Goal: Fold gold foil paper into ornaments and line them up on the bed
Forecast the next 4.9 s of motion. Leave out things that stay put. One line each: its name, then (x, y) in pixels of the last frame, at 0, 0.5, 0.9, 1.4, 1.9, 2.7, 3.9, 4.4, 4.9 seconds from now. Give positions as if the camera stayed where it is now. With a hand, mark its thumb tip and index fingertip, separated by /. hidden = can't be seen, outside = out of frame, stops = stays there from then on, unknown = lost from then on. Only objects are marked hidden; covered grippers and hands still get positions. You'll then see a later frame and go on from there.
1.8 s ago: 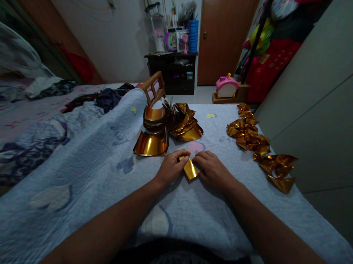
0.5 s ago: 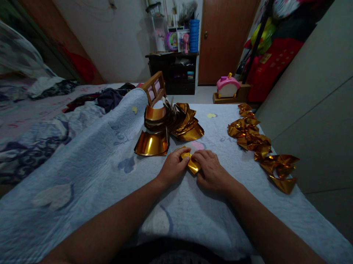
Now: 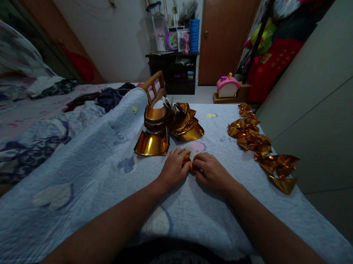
left hand: (188, 162)/(192, 153) (186, 168)/(192, 168) (192, 170)/(193, 171) (191, 166)/(193, 169) (191, 163)/(190, 168) (191, 164)/(190, 168) (191, 165)/(190, 168) stops
right hand: (196, 170)/(191, 170) (197, 169)/(193, 171) (196, 169)/(195, 170) (198, 166)/(197, 169) (197, 165)/(198, 168) (197, 165)/(198, 168) (197, 164)/(198, 168) (197, 164)/(198, 166) (194, 165)/(198, 165)

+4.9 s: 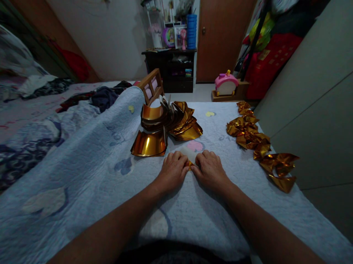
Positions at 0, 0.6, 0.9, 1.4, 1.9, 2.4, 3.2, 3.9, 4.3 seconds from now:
gold foil sheet with white backing: (190, 161) (191, 160) (192, 160) (191, 160) (188, 159) (187, 154) (193, 156) stops
left hand: (188, 167)/(187, 166) (187, 167)/(188, 166) (185, 168)/(187, 167) (186, 168)/(188, 152) (189, 166)/(182, 140) (190, 160)/(185, 149) (181, 168)/(190, 156) (186, 170)/(192, 169) (184, 169)/(189, 166)
right hand: (192, 166)/(197, 165) (198, 166)/(198, 159) (201, 164)/(202, 159) (195, 166)/(201, 158) (196, 167)/(197, 157) (196, 162)/(201, 142) (202, 155)/(208, 151) (202, 159)/(201, 156) (199, 161)/(197, 164)

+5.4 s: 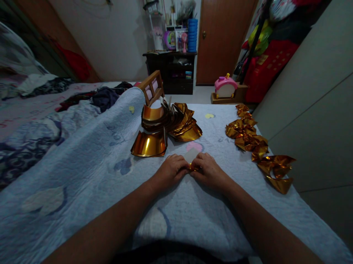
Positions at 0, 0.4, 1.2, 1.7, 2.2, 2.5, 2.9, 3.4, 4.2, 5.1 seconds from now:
left hand: (188, 170)/(190, 171) (186, 168)/(189, 166) (188, 171)/(187, 172) (188, 171)/(187, 170) (184, 170)/(186, 170) (185, 170)/(186, 169) (185, 171)/(187, 171) (181, 167)/(185, 168) (185, 174)/(183, 175) (184, 175)/(184, 176)

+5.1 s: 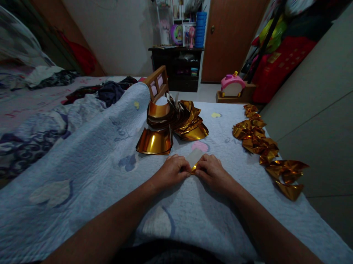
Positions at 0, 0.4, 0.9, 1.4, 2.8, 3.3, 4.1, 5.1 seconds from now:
left hand: (188, 175)/(189, 176) (191, 172)/(187, 175) (191, 172)/(186, 174) (190, 170)/(186, 174) (190, 172)/(187, 173) (189, 172)/(187, 173) (195, 175)/(196, 169) (194, 165)/(187, 142)
right hand: (196, 171)/(195, 174) (195, 169)/(197, 172) (195, 169)/(197, 171) (195, 168)/(197, 171) (195, 169)/(196, 164) (202, 169)/(201, 158) (205, 160)/(202, 158) (206, 160)/(206, 156)

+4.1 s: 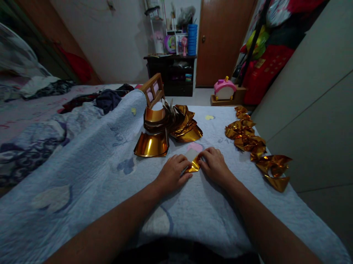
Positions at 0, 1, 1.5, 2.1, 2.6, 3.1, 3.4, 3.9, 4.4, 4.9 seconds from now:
gold foil sheet with white backing: (192, 162) (191, 156) (194, 154) (195, 155) (197, 154) (195, 158) (194, 158) (191, 162) stops
left hand: (191, 175)/(192, 168) (189, 165)/(182, 143) (194, 158)/(194, 159) (194, 158)/(194, 157) (194, 162)/(192, 152) (192, 159)/(190, 151) (190, 158)/(190, 150) (187, 162)/(193, 154) (188, 167)/(196, 155) (188, 168)/(193, 161)
right hand: (201, 159)/(198, 158) (200, 159)/(200, 155) (195, 166)/(193, 159) (194, 168)/(193, 160) (195, 165)/(194, 157) (205, 167)/(201, 145) (201, 165)/(196, 156) (198, 171)/(194, 174) (194, 170)/(192, 173) (196, 168)/(195, 167)

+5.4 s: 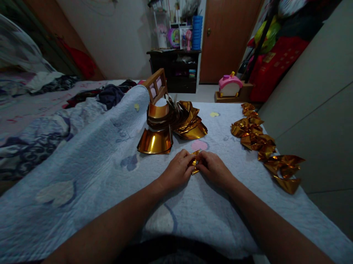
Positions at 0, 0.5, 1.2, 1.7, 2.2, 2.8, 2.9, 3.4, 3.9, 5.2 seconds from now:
gold foil sheet with white backing: (195, 162) (195, 162) (196, 162) (197, 162) (199, 161) (199, 164) (200, 164) (202, 166) (202, 167) (201, 170)
left hand: (194, 167)/(199, 163) (195, 168)/(199, 163) (196, 170)/(199, 164) (196, 172)/(200, 161) (196, 173)/(200, 159) (194, 173)/(200, 166) (193, 172)/(197, 168) (191, 166)/(192, 168) (192, 165)/(194, 163) (195, 168)/(199, 166)
right hand: (199, 165)/(198, 164) (199, 164)/(198, 164) (198, 165)/(196, 166) (197, 167)/(197, 160) (208, 163)/(207, 153) (203, 153)/(201, 156) (206, 155)/(204, 157) (211, 161)/(209, 163) (208, 163)/(207, 162) (211, 171)/(204, 173)

